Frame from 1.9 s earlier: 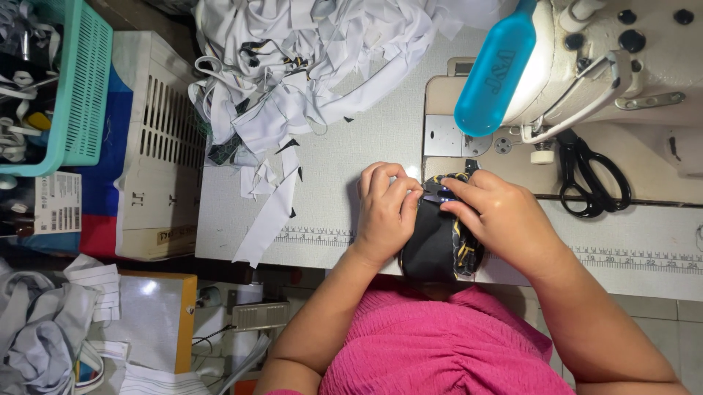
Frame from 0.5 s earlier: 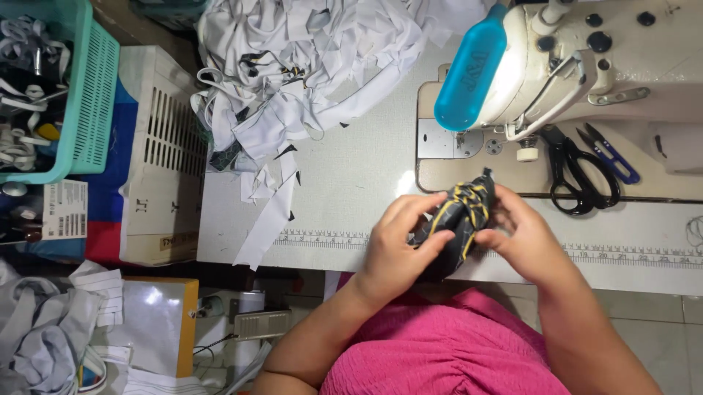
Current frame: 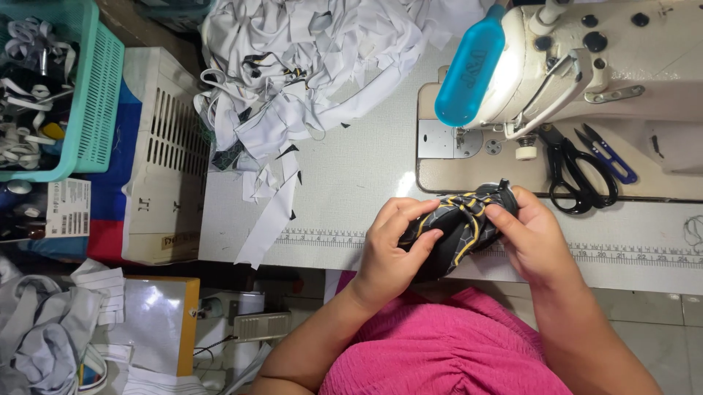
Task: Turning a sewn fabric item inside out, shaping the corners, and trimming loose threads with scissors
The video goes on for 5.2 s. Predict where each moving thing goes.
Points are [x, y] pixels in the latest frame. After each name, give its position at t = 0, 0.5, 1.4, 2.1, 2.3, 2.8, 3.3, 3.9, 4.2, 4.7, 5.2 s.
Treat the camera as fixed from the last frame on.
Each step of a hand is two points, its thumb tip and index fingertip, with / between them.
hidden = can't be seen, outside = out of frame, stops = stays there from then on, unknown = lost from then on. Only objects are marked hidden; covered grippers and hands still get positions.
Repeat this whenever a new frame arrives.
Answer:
black and yellow patterned fabric pouch: [457, 228] [458, 227] [443, 234] [441, 241] [440, 240] [435, 247] [434, 239] [442, 242] [445, 247] [439, 242] [433, 249]
left hand: [439, 230]/[437, 200] [444, 229]/[446, 205] [428, 209]/[432, 192] [424, 209]/[428, 197] [426, 210]/[429, 197] [423, 214]/[426, 204] [417, 208]/[419, 200] [439, 227]/[431, 202] [433, 222]/[429, 205] [416, 206]/[423, 205] [411, 202]/[414, 199]
right hand: [484, 206]/[490, 203] [475, 211]/[478, 210] [472, 212]/[460, 210] [469, 224]/[455, 211] [469, 219]/[457, 205] [461, 227]/[446, 211] [462, 225]/[450, 202] [467, 228]/[455, 198] [467, 236]/[457, 205] [466, 229]/[456, 198] [454, 233]/[445, 203]

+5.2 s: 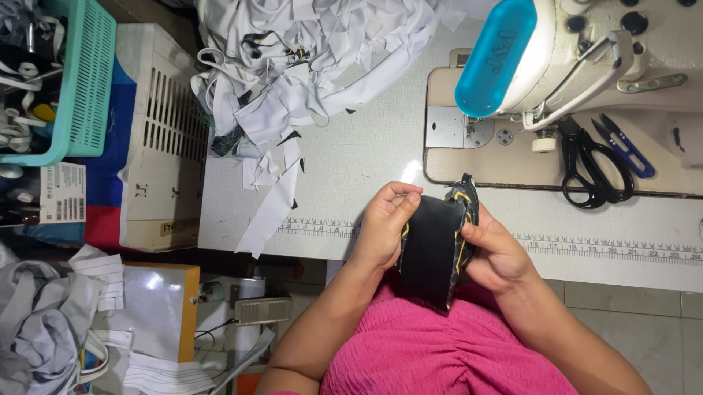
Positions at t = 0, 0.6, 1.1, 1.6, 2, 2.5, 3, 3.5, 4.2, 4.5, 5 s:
black and yellow patterned fabric pouch: [437, 241] [436, 234] [456, 215] [457, 224] [481, 212] [473, 216] [462, 231] [456, 241] [452, 243] [471, 231] [458, 233]
left hand: [416, 193]/[419, 190] [399, 183]/[400, 182] [417, 206]/[411, 190] [422, 208]/[433, 213] [466, 247]/[442, 177] [462, 235]/[465, 194] [456, 224]/[451, 183] [461, 231]/[460, 198] [431, 194]/[439, 214] [423, 215]/[439, 181] [438, 241]/[440, 224]
right hand: [459, 226]/[451, 194] [460, 225]/[445, 224] [479, 205]/[459, 200] [471, 226]/[460, 210] [467, 225]/[472, 200] [455, 233]/[455, 222] [454, 228]/[452, 216] [461, 231]/[448, 219] [453, 228]/[441, 217] [460, 216]/[457, 206] [479, 210]/[479, 207]

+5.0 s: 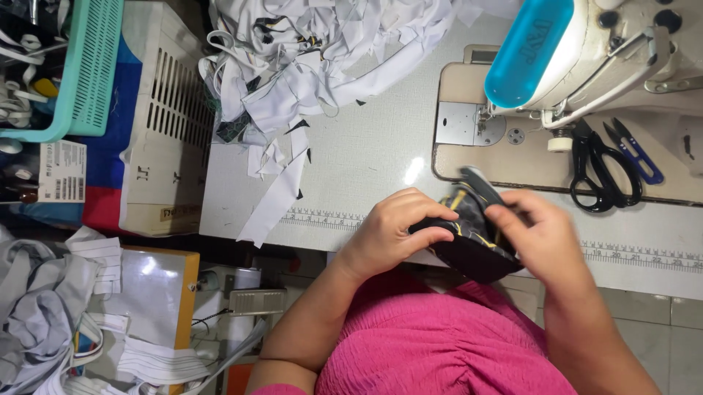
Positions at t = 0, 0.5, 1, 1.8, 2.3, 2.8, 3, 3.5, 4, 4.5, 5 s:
black and yellow patterned fabric pouch: [472, 228] [463, 224] [463, 224] [464, 204] [471, 178] [466, 202] [464, 199] [466, 199] [466, 200] [473, 198] [467, 187]
blue thread snips: [634, 150] [634, 150] [634, 150] [634, 150] [632, 146] [675, 195] [550, 250] [458, 262] [481, 251] [477, 234] [461, 228]
left hand: [453, 235]/[457, 217] [461, 236]/[463, 217] [455, 232]/[456, 215] [460, 223]/[463, 213] [436, 210]/[445, 206] [425, 235]/[424, 235] [424, 237]/[424, 236] [426, 236]/[426, 235] [422, 244]/[432, 232] [432, 235]/[435, 217] [425, 225]/[423, 223]
right hand: [493, 206]/[492, 204] [465, 225]/[468, 228] [487, 211]/[487, 214] [466, 219]/[467, 219] [644, 156]/[650, 140] [656, 236]/[626, 229] [556, 261]/[535, 240] [467, 277]/[453, 252] [481, 266]/[475, 236] [477, 246]/[470, 217] [465, 243]/[457, 212]

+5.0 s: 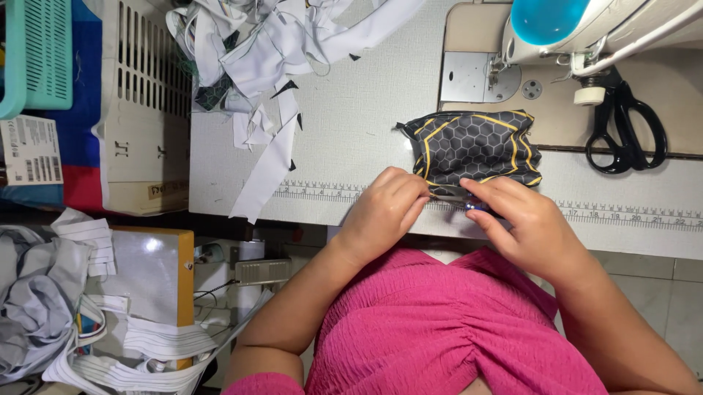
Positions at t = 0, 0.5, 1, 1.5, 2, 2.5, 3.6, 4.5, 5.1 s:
blue thread snips: [468, 202] [460, 201] [458, 199] [459, 199] [458, 197] [458, 197] [458, 197] [458, 195] [593, 163]
left hand: [428, 198]/[425, 195] [426, 200]/[428, 192] [427, 194]/[431, 189] [429, 194]/[431, 191] [428, 187]/[434, 185] [427, 184]/[435, 183] [429, 190]/[429, 189] [428, 183]/[433, 185] [423, 187]/[430, 185]
right hand: [471, 216]/[463, 182] [465, 212]/[455, 185] [461, 209]/[454, 189] [461, 209]/[454, 189] [463, 206]/[455, 186] [461, 204]/[454, 186] [462, 206]/[453, 186] [461, 203]/[454, 185] [584, 168]/[588, 135]

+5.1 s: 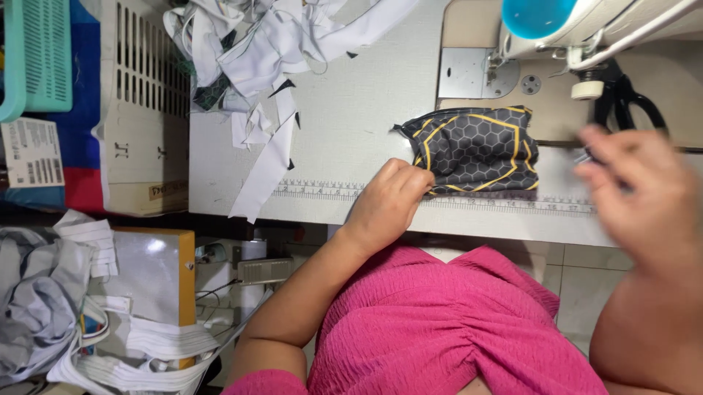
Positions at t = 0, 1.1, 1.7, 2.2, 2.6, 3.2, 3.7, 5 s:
black and yellow patterned fabric pouch: [475, 150] [452, 132] [461, 120] [461, 118] [461, 117] [462, 116] [462, 115] [453, 187]
blue thread snips: [593, 161] [678, 114] stops
large black scissors: [622, 108] [634, 130] [536, 261] [520, 258] [517, 256] [511, 253] [509, 252] [657, 122]
left hand: [423, 186]/[430, 184] [421, 192]/[423, 191] [423, 178]/[426, 177] [421, 177]/[427, 170] [423, 173]/[427, 172] [422, 175]/[427, 166] [422, 176]/[427, 166] [411, 178]/[406, 165]
right hand: [585, 166]/[589, 132] [634, 174]/[645, 152] [583, 310]/[534, 289] [579, 294]/[519, 290] [580, 282]/[520, 289] [573, 275]/[517, 285] [569, 275]/[516, 285] [564, 184]/[578, 143]

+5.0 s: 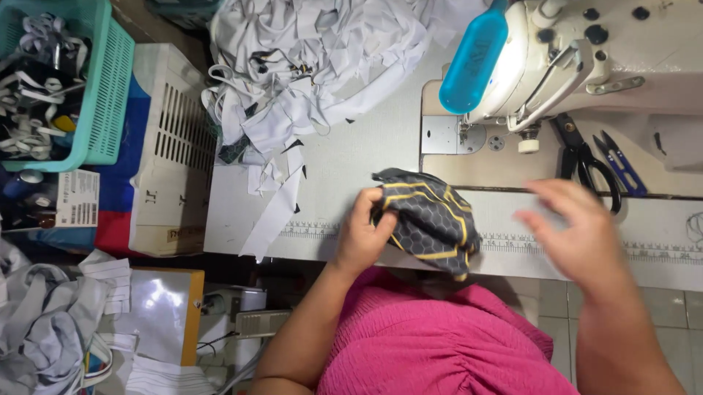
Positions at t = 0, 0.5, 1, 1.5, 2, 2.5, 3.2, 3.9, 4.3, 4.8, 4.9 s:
black and yellow patterned fabric pouch: [431, 222] [447, 248] [450, 240] [448, 230] [445, 246] [448, 233] [453, 235] [483, 298] [466, 270] [452, 233] [451, 228]
left hand: [395, 215]/[390, 204] [428, 295]/[429, 187] [442, 268]/[436, 198] [408, 245]/[393, 198] [428, 250]/[416, 223] [437, 265]/[429, 245] [441, 265]/[452, 273] [452, 249]/[460, 237] [422, 287]/[408, 283] [404, 223]/[397, 216] [406, 220]/[410, 207]
right hand: [523, 219]/[530, 185] [469, 231]/[472, 221] [469, 226]/[475, 213] [503, 220]/[501, 216] [482, 259]/[478, 233] [496, 238]/[503, 203] [539, 198]/[529, 196] [518, 250]/[505, 252] [521, 286]/[502, 256] [512, 248]/[515, 239] [508, 242]/[513, 230]

